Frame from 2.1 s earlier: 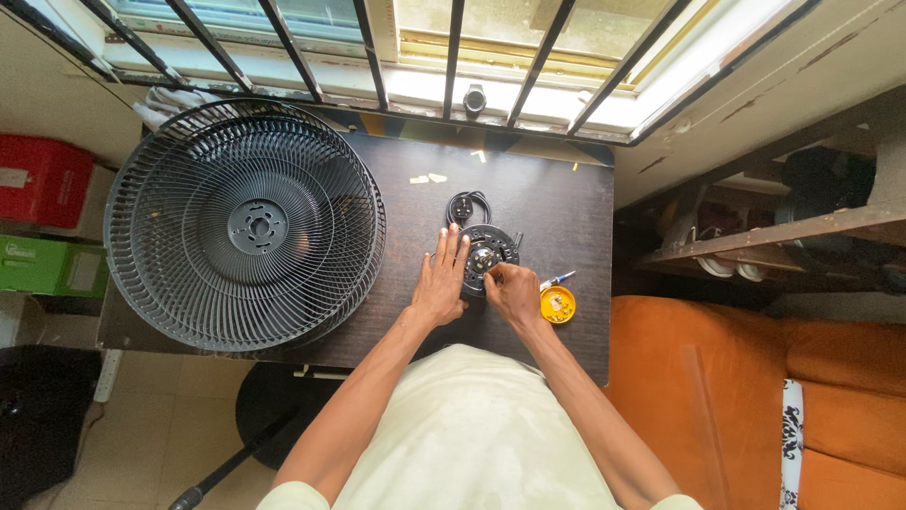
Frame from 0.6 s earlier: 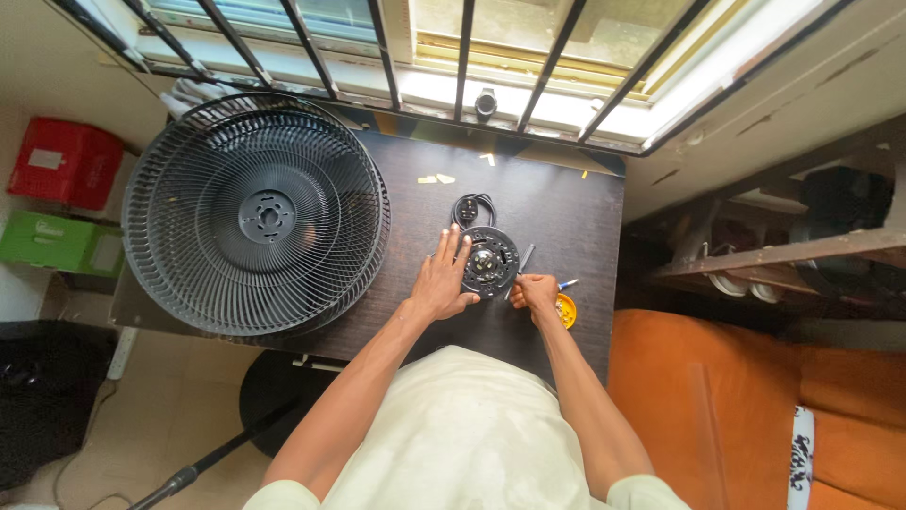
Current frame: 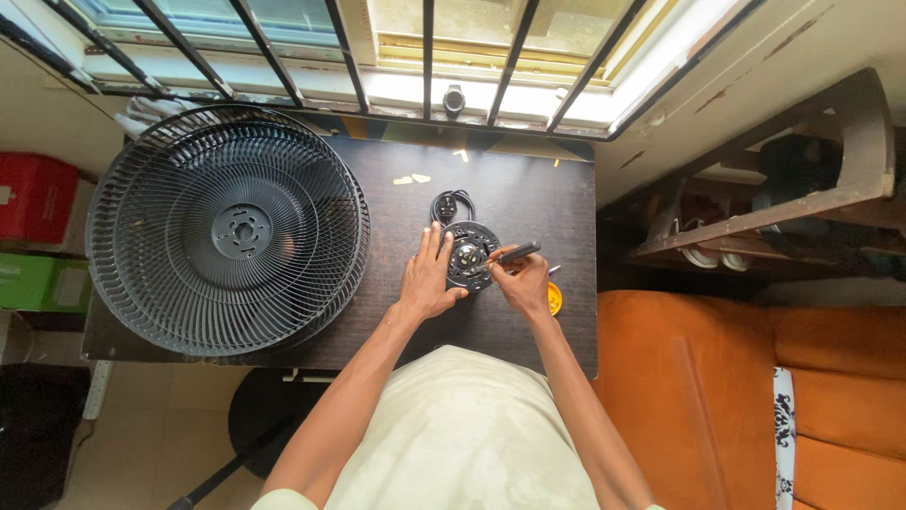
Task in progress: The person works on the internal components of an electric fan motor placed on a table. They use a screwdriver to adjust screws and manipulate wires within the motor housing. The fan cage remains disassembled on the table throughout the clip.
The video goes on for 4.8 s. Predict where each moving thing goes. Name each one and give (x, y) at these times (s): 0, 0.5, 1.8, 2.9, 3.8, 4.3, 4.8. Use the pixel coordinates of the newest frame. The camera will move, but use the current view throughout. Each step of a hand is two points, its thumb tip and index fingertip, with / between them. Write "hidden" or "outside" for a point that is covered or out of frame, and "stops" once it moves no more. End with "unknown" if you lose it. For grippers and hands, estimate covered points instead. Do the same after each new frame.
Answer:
black-handled screwdriver: (510, 256) (498, 258) (480, 239) (465, 250) stops
left hand: (464, 295)/(447, 232) (464, 295)/(447, 232) (475, 248)/(469, 214) (462, 262)/(465, 247) (463, 265)/(470, 236) (469, 264)/(465, 239) (474, 268)/(465, 252)
right hand: (493, 262)/(493, 256) (486, 264)/(484, 256) (490, 275)/(494, 239) (465, 240)/(478, 241) (471, 261)/(480, 252) (478, 260)/(477, 252) (469, 243)/(488, 264)

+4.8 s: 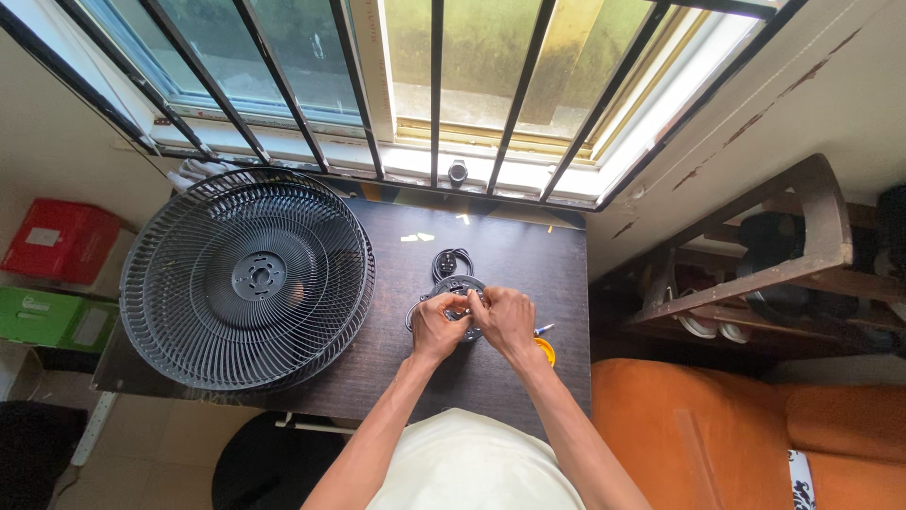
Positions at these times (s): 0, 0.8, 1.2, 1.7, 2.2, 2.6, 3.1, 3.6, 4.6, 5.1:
black-handled screwdriver: (471, 300) (475, 300) (472, 300) (474, 302) (471, 283) (468, 290) (465, 285) (470, 290) (474, 296) (496, 294)
left hand: (474, 314)/(467, 300) (469, 315)/(472, 291) (474, 315)/(469, 302) (469, 314)/(471, 302) (460, 340)/(452, 276) (460, 346)/(448, 284) stops
right hand: (470, 290)/(487, 311) (476, 304)/(482, 300) (472, 294)/(489, 309) (470, 312)/(472, 300) (478, 317)/(473, 311) (478, 319)/(472, 304) (470, 317)/(462, 292) (469, 315)/(470, 296) (469, 313)/(475, 291) (485, 298)/(487, 293)

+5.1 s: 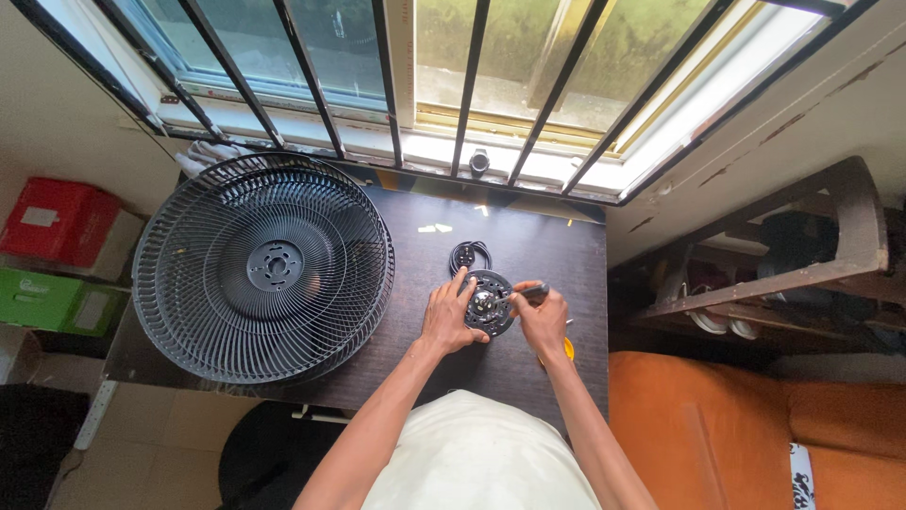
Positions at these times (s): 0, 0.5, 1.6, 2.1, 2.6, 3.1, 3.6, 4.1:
black-handled screwdriver: (524, 292) (525, 291) (523, 287) (518, 287) (509, 288) (509, 285) (514, 282) (508, 274)
right hand: (512, 295)/(514, 290) (514, 292)/(519, 288) (514, 290)/(522, 281) (511, 293)/(517, 284) (508, 295)/(502, 269) (506, 292)/(510, 270) (506, 287)/(505, 280) (495, 276)/(494, 270)

